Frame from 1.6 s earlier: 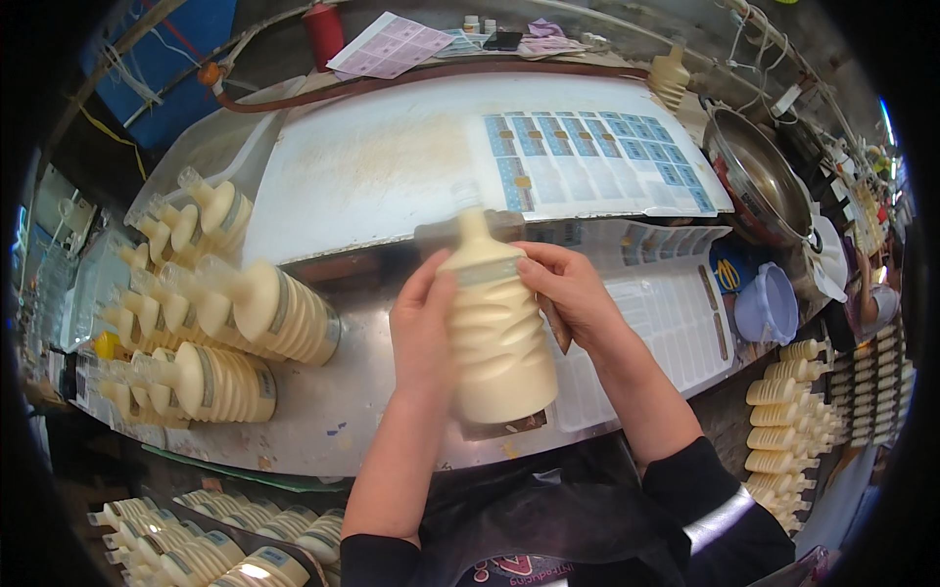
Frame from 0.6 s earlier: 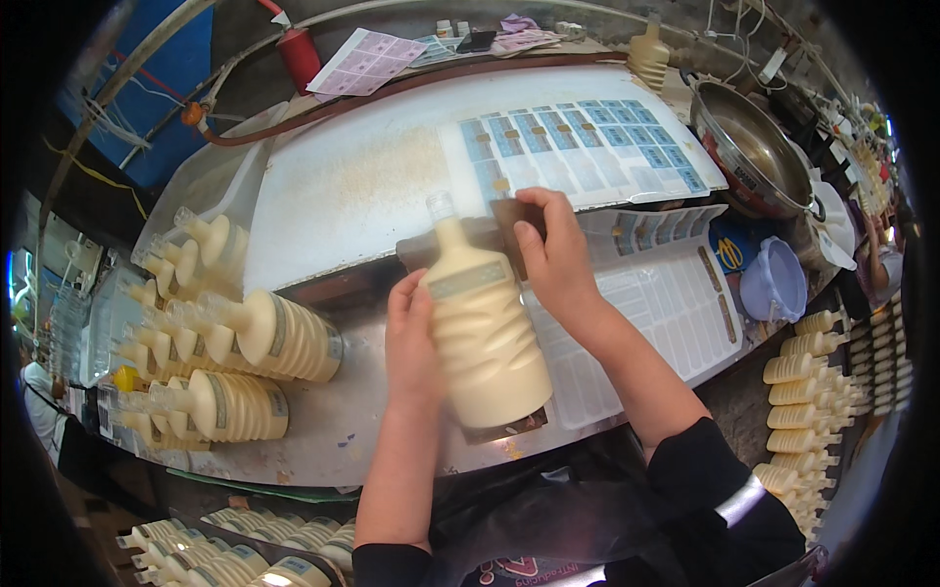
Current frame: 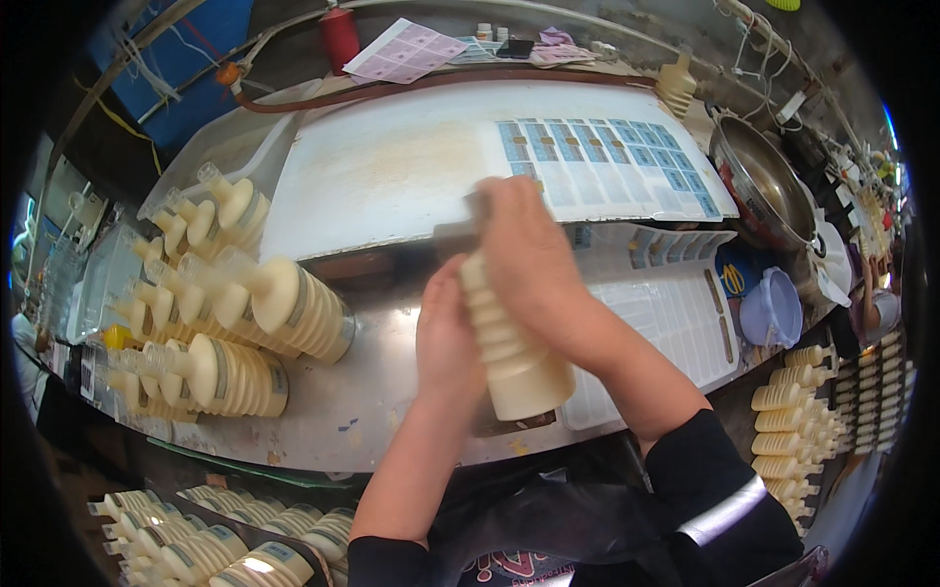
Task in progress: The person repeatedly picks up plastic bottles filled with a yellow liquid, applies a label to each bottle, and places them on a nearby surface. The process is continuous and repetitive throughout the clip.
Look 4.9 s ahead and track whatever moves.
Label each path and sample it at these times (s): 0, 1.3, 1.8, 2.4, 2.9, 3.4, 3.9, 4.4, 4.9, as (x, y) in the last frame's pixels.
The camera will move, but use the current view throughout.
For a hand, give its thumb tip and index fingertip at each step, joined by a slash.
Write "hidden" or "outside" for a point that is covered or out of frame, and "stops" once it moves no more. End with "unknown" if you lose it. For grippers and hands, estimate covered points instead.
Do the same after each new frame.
cream ribbed bottle: (511, 332) (507, 318) (536, 304) (510, 314) (523, 354) (509, 317) (507, 313) (496, 321) (491, 317)
brown flat scraper: (479, 213) (547, 213) (543, 218) (539, 223) (528, 218) (516, 213) (591, 244) (685, 251) (675, 297)
blue barcode label: (707, 205) (707, 205) (707, 205) (707, 205) (707, 205) (707, 205) (707, 205) (703, 201) (656, 250)
left hand: (449, 278)/(464, 256) (520, 363)/(454, 299) (548, 358)/(484, 296) (527, 337)/(447, 273) (546, 341)/(472, 275) (516, 343)/(457, 268) (520, 382)/(456, 323) (508, 390)/(450, 329) (486, 392)/(441, 349)
right hand: (492, 224)/(489, 187) (554, 221)/(555, 187) (458, 247)/(451, 209) (550, 225)/(554, 194) (467, 223)/(463, 208) (528, 227)/(530, 195) (583, 204)/(573, 213) (701, 217)/(697, 208) (664, 247)/(662, 243)

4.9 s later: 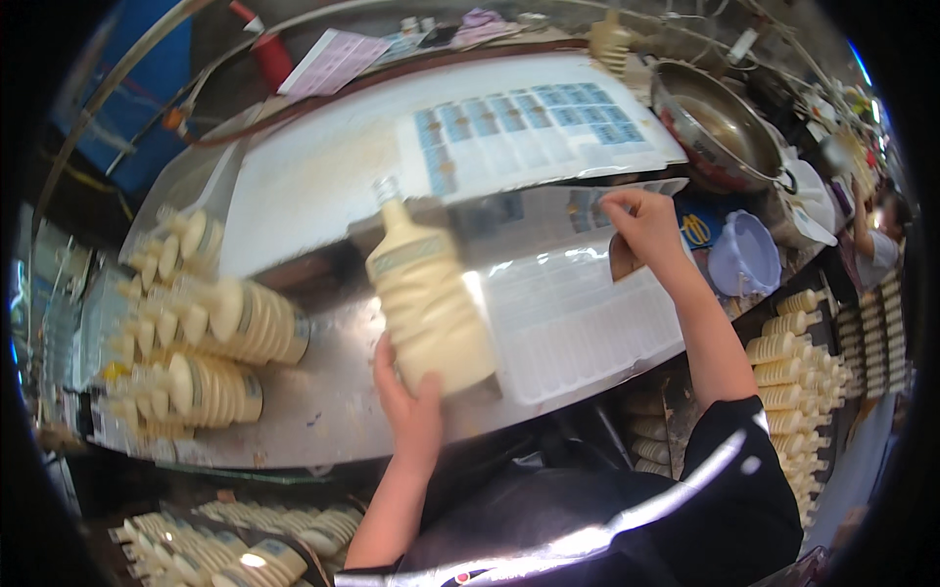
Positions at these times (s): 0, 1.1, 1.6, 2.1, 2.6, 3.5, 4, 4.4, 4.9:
brown flat scraper: (624, 257) (513, 401) (512, 402) (512, 402) (512, 404) (511, 402) (471, 338) (459, 410) (493, 325)
blue barcode label: (590, 210) (451, 364) stops
left hand: (431, 375)/(385, 338) (433, 364)/(393, 331) (439, 370)/(392, 331) (438, 373)/(393, 331) (443, 367)/(395, 329) (456, 367)/(393, 329) (454, 369)/(395, 329) (409, 355)/(395, 328) (434, 345)/(388, 326)
right hand: (604, 206)/(603, 202) (470, 354)/(491, 307) (469, 355)/(488, 315) (470, 353)/(489, 314) (468, 359)/(489, 313) (466, 359)/(490, 315) (481, 334)/(474, 310) (488, 401)/(476, 387) (501, 332)/(502, 302)

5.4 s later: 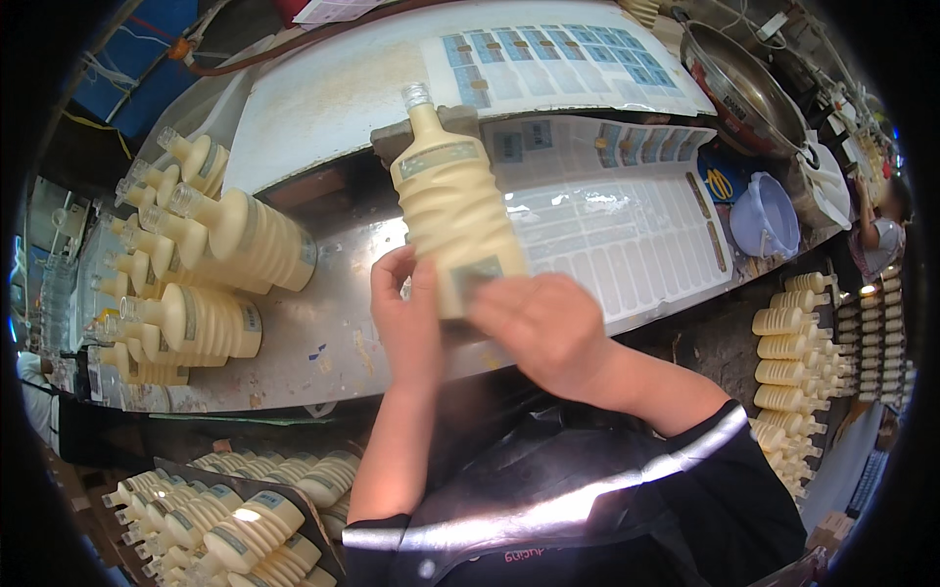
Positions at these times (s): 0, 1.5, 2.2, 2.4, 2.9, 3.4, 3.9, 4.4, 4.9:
brown flat scraper: (482, 291) (515, 274) (491, 329) (501, 274) (550, 343) (528, 335) (528, 337) (526, 336) (527, 327)
left hand: (424, 262)/(413, 249) (457, 275)/(404, 233) (446, 277)/(402, 243) (435, 278)/(404, 248) (462, 309)/(406, 261) (469, 310)/(409, 259) stops
right hand: (506, 330)/(482, 309) (525, 270)/(530, 242) (526, 332)/(515, 324) (517, 321)/(506, 301) (527, 273)/(518, 265) (506, 271)/(501, 260) (508, 275)/(506, 263) (510, 279)/(509, 266) (509, 270)/(506, 259)

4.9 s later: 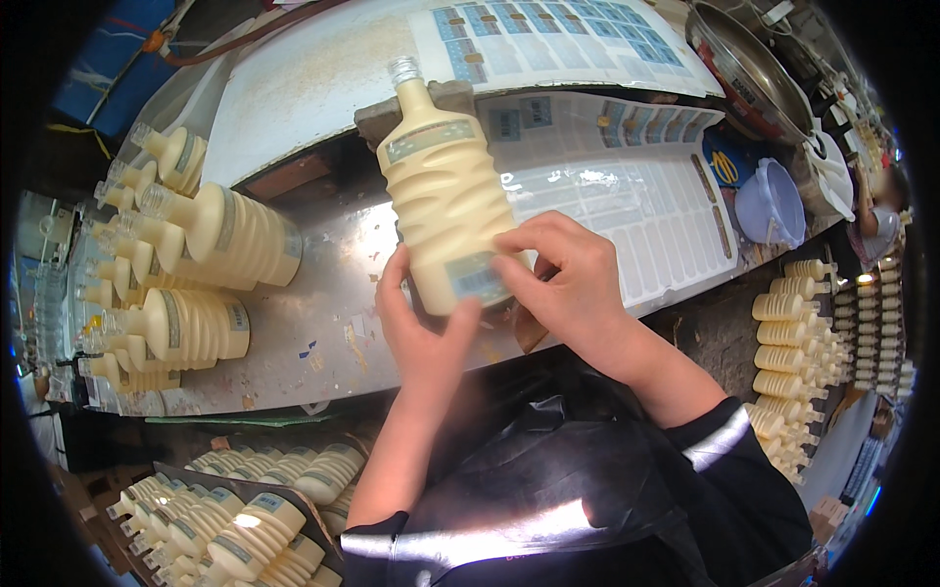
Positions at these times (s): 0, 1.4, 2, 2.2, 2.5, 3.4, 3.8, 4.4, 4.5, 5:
cream ribbed bottle: (448, 201) (448, 203) (448, 203) (448, 203) (448, 203) (431, 216) (436, 209) (449, 194) stops
brown flat scraper: (530, 323) (638, 362) hidden hidden hidden (652, 138) (662, 143) (626, 219) (617, 235) (559, 332)
blue barcode label: (476, 277) (542, 321) (598, 277) (640, 266) (855, 166) hidden hidden hidden hidden hidden
blue barcode label: (648, 51) (648, 51) (648, 51) (648, 51) (648, 51) (623, 63) (636, 79) (468, 284) (467, 281) (473, 276)
left hand: (469, 301)/(400, 251) (507, 321)/(508, 324) (576, 270)/(582, 271) (592, 266)/(606, 244) (447, 260)/(440, 225) (432, 289)/(385, 249) (445, 290)/(388, 245) (450, 295)/(396, 241) (439, 282)/(399, 238) (440, 266)/(403, 236)
right hand: (509, 261)/(506, 249) (581, 285)/(563, 298) (626, 297)/(635, 277) (669, 270)/(676, 262) (854, 155)/(859, 153) (647, 91)/(636, 82) (649, 102)/(644, 94) (517, 291)/(501, 278) (519, 297)/(502, 283) (533, 287)/(523, 261)

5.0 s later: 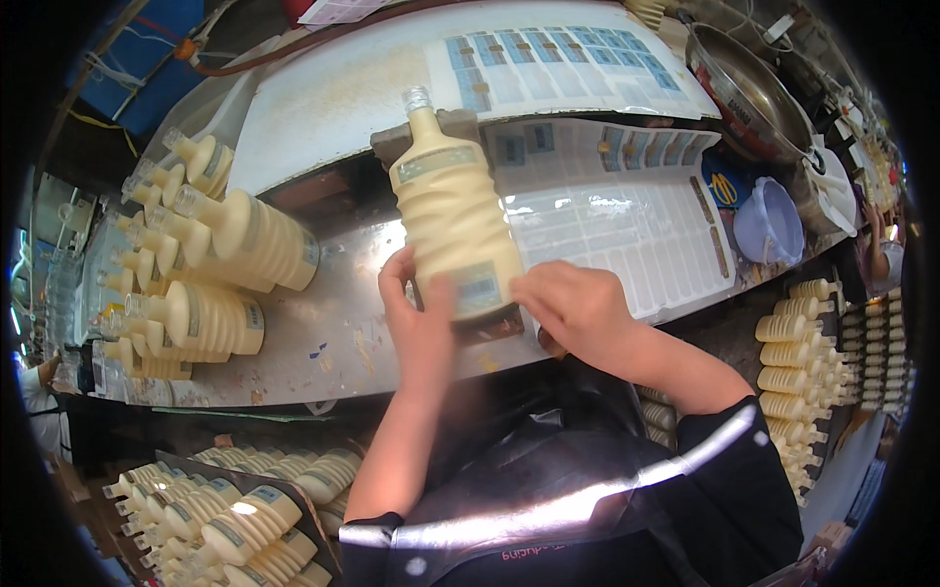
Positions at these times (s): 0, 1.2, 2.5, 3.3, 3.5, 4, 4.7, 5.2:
brown flat scraper: (549, 340) (538, 343) (537, 344) (527, 342) (530, 332) (517, 309) (495, 274) (493, 271)
left hand: (443, 277)/(412, 250) (461, 297)/(411, 253) (461, 297)/(409, 253) (459, 301)/(404, 252) (456, 302)/(402, 254) (439, 291)/(409, 252) (441, 282)/(403, 255) (423, 274)/(406, 253)
right hand: (527, 298)/(518, 274) (490, 289)/(509, 244) (490, 291)/(507, 245) (488, 290)/(501, 246) (504, 258)/(508, 236) (507, 328)/(495, 311) (504, 286)/(507, 256) (502, 312)/(494, 287)

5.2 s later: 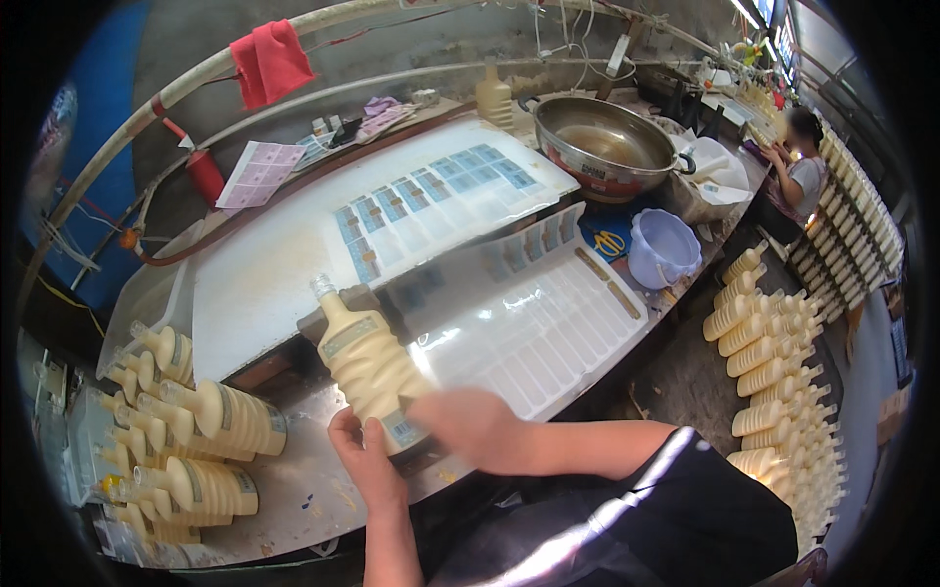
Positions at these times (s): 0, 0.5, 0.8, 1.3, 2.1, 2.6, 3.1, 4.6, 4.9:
cream ribbed bottle: (372, 373) (376, 371) (373, 367) (378, 367) (380, 367) (380, 374) (372, 371) (337, 523) (299, 501)
brown flat scraper: (416, 406) (411, 406) (408, 406) (448, 403) (450, 405) (451, 406) (343, 404) (439, 382) (452, 458)
blue barcode label: (401, 427) (410, 417) (412, 418) (417, 421) (416, 415) (419, 422) hidden hidden hidden
left hand: (370, 421)/(352, 407) (346, 430)/(355, 407) (392, 418)/(348, 404) (384, 420)/(353, 402) (354, 429)/(356, 407) (360, 369)/(322, 347) (309, 326)/(330, 313) (418, 556)/(398, 550) (331, 504)/(288, 499)
right hand: (435, 434)/(419, 418) (396, 473)/(383, 461) (421, 415)/(404, 400) (455, 405)/(450, 376) (413, 485)/(396, 478) (449, 400)/(451, 380) (365, 411)/(350, 389) (431, 357)/(416, 350) (441, 430)/(434, 438)

